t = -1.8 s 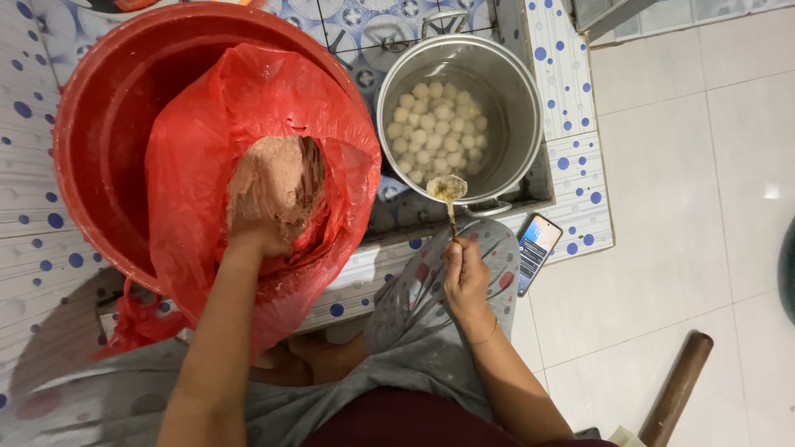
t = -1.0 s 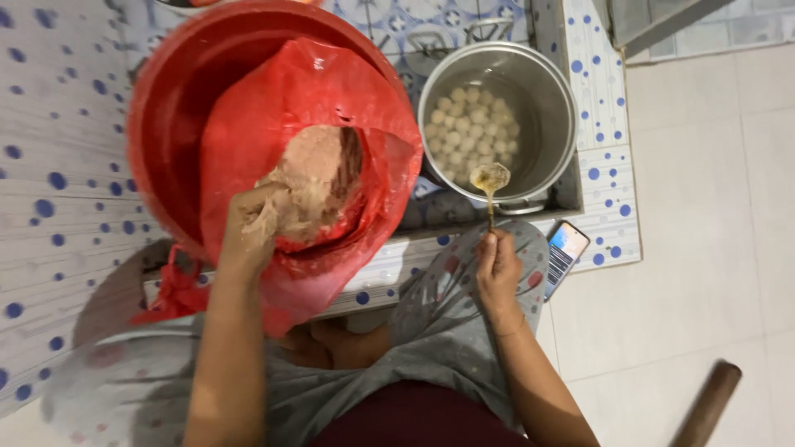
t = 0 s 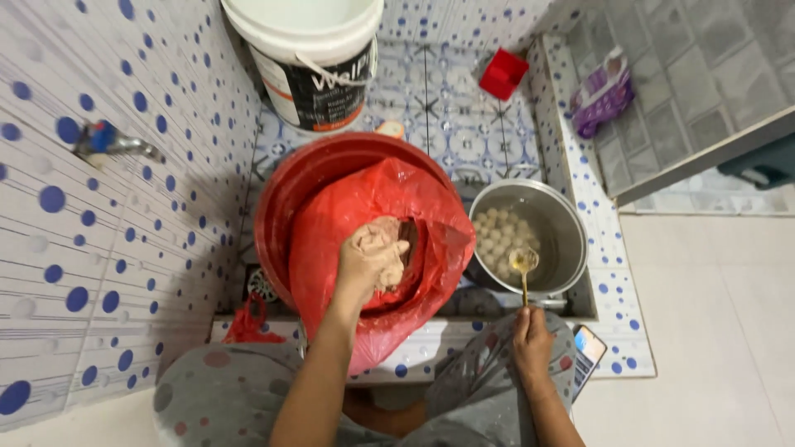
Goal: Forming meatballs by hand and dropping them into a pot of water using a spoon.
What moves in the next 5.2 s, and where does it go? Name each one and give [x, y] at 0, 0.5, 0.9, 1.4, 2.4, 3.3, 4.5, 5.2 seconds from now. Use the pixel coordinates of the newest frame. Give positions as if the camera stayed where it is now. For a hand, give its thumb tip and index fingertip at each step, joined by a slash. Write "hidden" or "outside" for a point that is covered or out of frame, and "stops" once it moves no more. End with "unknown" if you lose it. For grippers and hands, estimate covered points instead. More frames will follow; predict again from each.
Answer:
gold metal spoon: [524, 277] [526, 274] [525, 273] [525, 272] [525, 271] [525, 272] [421, 249] [406, 265]
left hand: [401, 246]/[388, 240] [377, 234]/[383, 251] [400, 261]/[393, 252] [390, 236]/[381, 261] [405, 249]/[398, 239] [406, 253]/[402, 242] [413, 265]/[400, 254] [383, 255]/[380, 259]
right hand: [526, 311]/[520, 315] [525, 310]/[522, 314] [526, 308]/[521, 313] [525, 307]/[520, 312] [525, 306]/[520, 309] [526, 306]/[520, 310] [458, 290]/[449, 269] [428, 289]/[420, 285]

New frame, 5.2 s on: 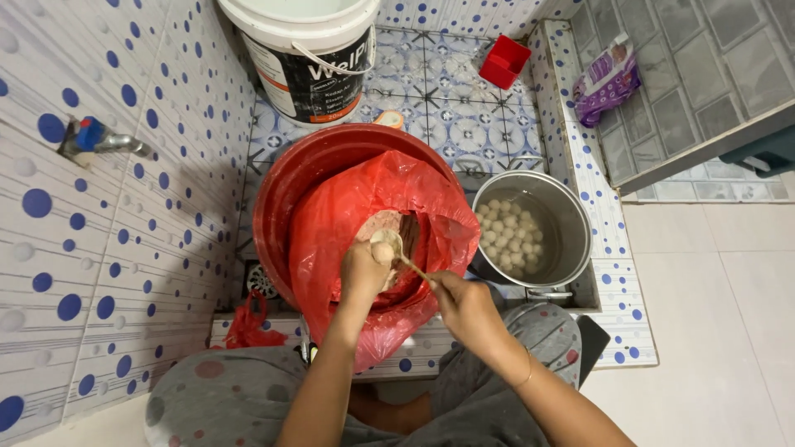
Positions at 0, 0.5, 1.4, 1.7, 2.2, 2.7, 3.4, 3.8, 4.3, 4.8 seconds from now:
gold metal spoon: [409, 263] [508, 238] [532, 221] [516, 224] [419, 272] [415, 278] [463, 277] [456, 276] stops
handful of pink meat paste: [375, 258] [371, 260] [367, 250] [365, 244] [389, 244] [388, 245] [385, 240] [379, 248] [372, 252] [375, 253]
small raw meatball: [383, 252] [491, 222] hidden hidden hidden hidden hidden hidden hidden hidden
left hand: [383, 253]/[380, 256] [385, 257]/[380, 255] [382, 244]/[371, 251] [386, 226]/[365, 237] [397, 247]/[398, 217] [407, 236]/[405, 228] [382, 217]/[385, 227] [394, 230]/[391, 227] [415, 243]/[395, 251] [407, 245]/[390, 234]
right hand: [431, 288]/[423, 283] [520, 256]/[515, 256] [536, 253]/[530, 246] [514, 260]/[507, 261] [434, 298]/[425, 289] [442, 305]/[430, 294] [484, 307]/[474, 299] [478, 306]/[469, 298] stops

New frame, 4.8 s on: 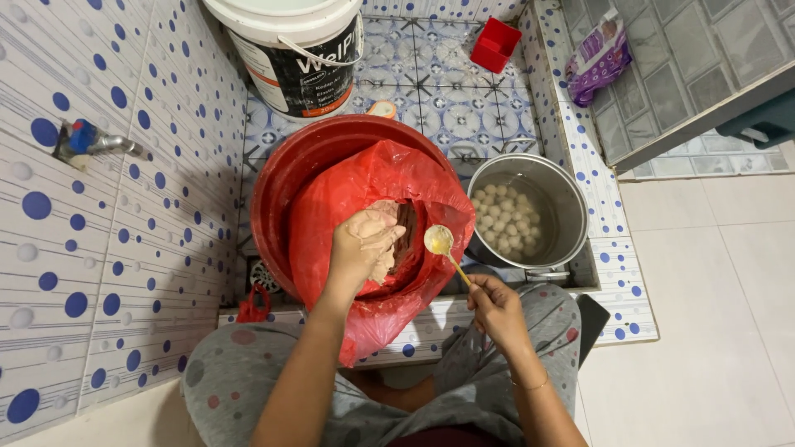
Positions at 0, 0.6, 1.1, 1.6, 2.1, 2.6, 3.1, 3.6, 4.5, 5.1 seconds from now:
gold metal spoon: [451, 258] [450, 255] [450, 254] [449, 252] [449, 253] [450, 254] [450, 253] [443, 236] [420, 252] [529, 213]
small raw meatball: hidden hidden [367, 227] [367, 227] [363, 225] [368, 228] [370, 227] [375, 230] [397, 242] [515, 207]
left hand: [405, 229]/[388, 219] [383, 219]/[385, 220] [398, 235]/[390, 231] [402, 231]/[392, 222] [408, 230]/[390, 235] [403, 236]/[390, 220] [389, 219]/[385, 221] [410, 236]/[396, 220] [391, 246]/[393, 246] [394, 246]/[390, 246]
right hand: [475, 286]/[465, 278] [473, 285]/[465, 278] [473, 284]/[465, 276] [472, 282]/[464, 276] [473, 283]/[464, 276] [472, 284]/[465, 276] [474, 284]/[465, 276] [470, 270]/[460, 257] [445, 271]/[435, 270] [541, 226]/[536, 222]

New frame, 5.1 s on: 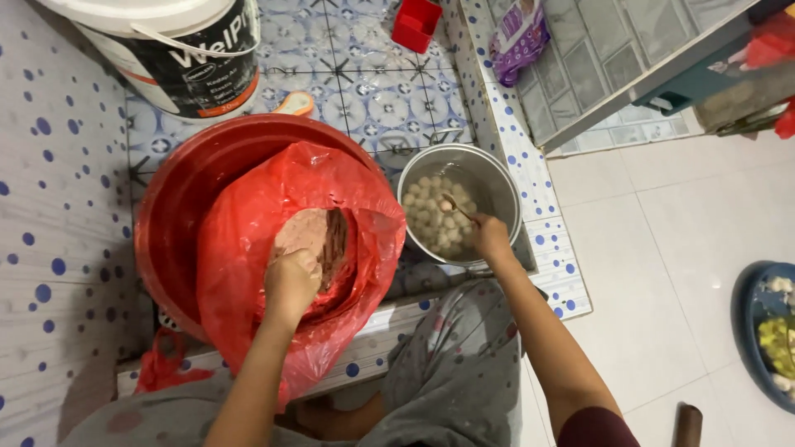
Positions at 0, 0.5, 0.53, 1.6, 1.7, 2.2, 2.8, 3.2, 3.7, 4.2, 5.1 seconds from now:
gold metal spoon: [461, 210] [445, 222] [444, 223] [473, 216] [481, 211] [477, 232] [475, 200] [349, 282] [334, 290] [361, 290] [372, 282]
handful of pink meat paste: [302, 267] [300, 265] [299, 265] [294, 265] [294, 265] [291, 266] [285, 268] [284, 267] [296, 264] [277, 266] [287, 277]
left hand: [318, 267]/[314, 267] [315, 265]/[311, 272] [314, 265]/[310, 272] [308, 266]/[302, 277] [305, 266]/[299, 278] [305, 267]/[299, 277] [305, 262]/[292, 276] [315, 262]/[295, 254] [324, 255]/[321, 252] [305, 248]/[295, 260] [316, 265]/[301, 278]
right hand: [474, 223]/[469, 218] [467, 233]/[459, 227] [467, 233]/[459, 227] [489, 204]/[491, 208] [506, 197]/[502, 192] [500, 233]/[495, 229] [489, 230]/[482, 224] [378, 299]/[368, 294] [365, 309]/[353, 303] [391, 309]/[381, 300] [399, 305]/[390, 298]

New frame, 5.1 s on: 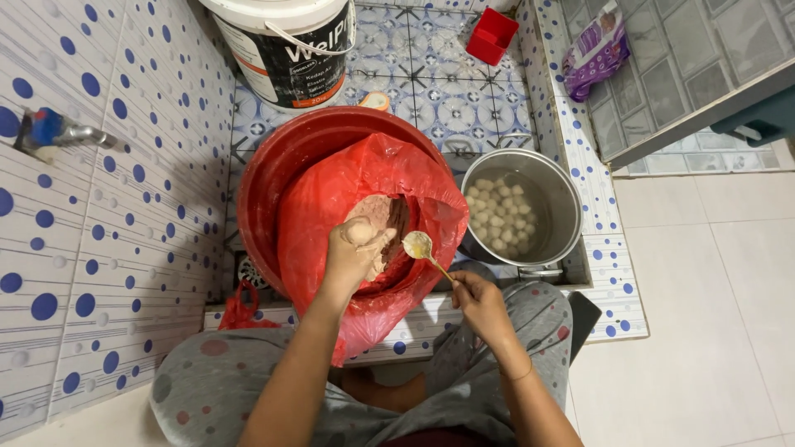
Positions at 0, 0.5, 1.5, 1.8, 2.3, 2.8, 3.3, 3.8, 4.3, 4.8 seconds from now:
gold metal spoon: [432, 260] [432, 259] [430, 259] [431, 259] [438, 239] [415, 230] [422, 226] [411, 233] [418, 225] [409, 233]
small raw meatball: [359, 232] [365, 231] [367, 231] [361, 232] [367, 232] [373, 235] stops
left hand: [389, 233]/[375, 242] [400, 235]/[389, 224] [400, 237]/[392, 217] [392, 238]/[382, 241] [405, 237]/[391, 218] [404, 244]/[392, 244] [409, 238]/[396, 231] [410, 246]/[396, 248] [411, 241]/[400, 231] [407, 243]/[394, 250]
right hand: [456, 284]/[447, 277] [457, 282]/[446, 276] [456, 283]/[446, 277] [457, 283]/[447, 277] [466, 269]/[454, 256] [453, 270]/[438, 256] [453, 261]/[439, 248] [448, 271]/[433, 259] [453, 266]/[441, 249] [446, 270]/[431, 256]

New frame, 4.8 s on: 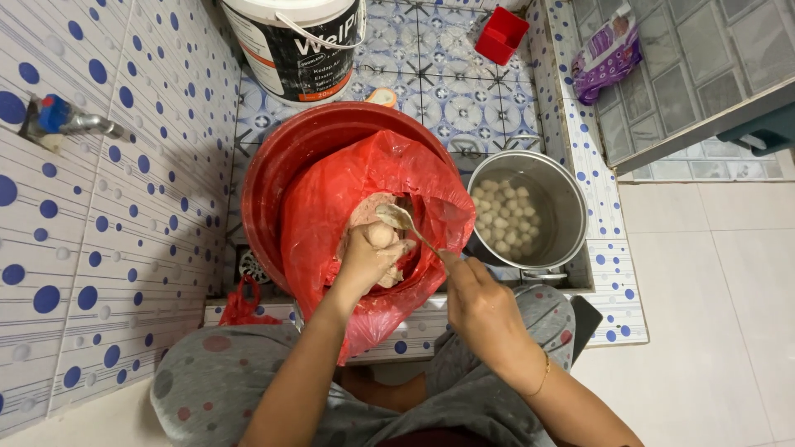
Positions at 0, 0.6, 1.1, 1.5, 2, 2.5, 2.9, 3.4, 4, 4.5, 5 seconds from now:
gold metal spoon: [417, 233] [429, 257] [526, 223] [496, 213] [416, 266] [458, 241] [483, 259] [484, 249] stops
handful of pink meat paste: [380, 248] [370, 246] [372, 245] [373, 235] [384, 231] [336, 225] [357, 217] [360, 227] [368, 234] [366, 232] [387, 232]
small raw meatball: [380, 235] [408, 240] hidden hidden hidden hidden hidden hidden hidden hidden hidden
left hand: [413, 243]/[400, 250] [385, 255]/[382, 249] [386, 246]/[382, 247] [397, 230]/[382, 239] [412, 240]/[414, 232] [355, 208]/[348, 205] [381, 215]/[368, 211] [383, 211]/[374, 209] [364, 211]/[373, 226] [387, 235]/[380, 228] [400, 216]/[396, 236]
right hand: [454, 272]/[439, 257] [463, 278]/[452, 273] [541, 236]/[535, 231] [518, 237]/[510, 243] [446, 279]/[433, 275] [482, 266]/[471, 259] [497, 288]/[493, 278] [495, 278]/[490, 267] stops

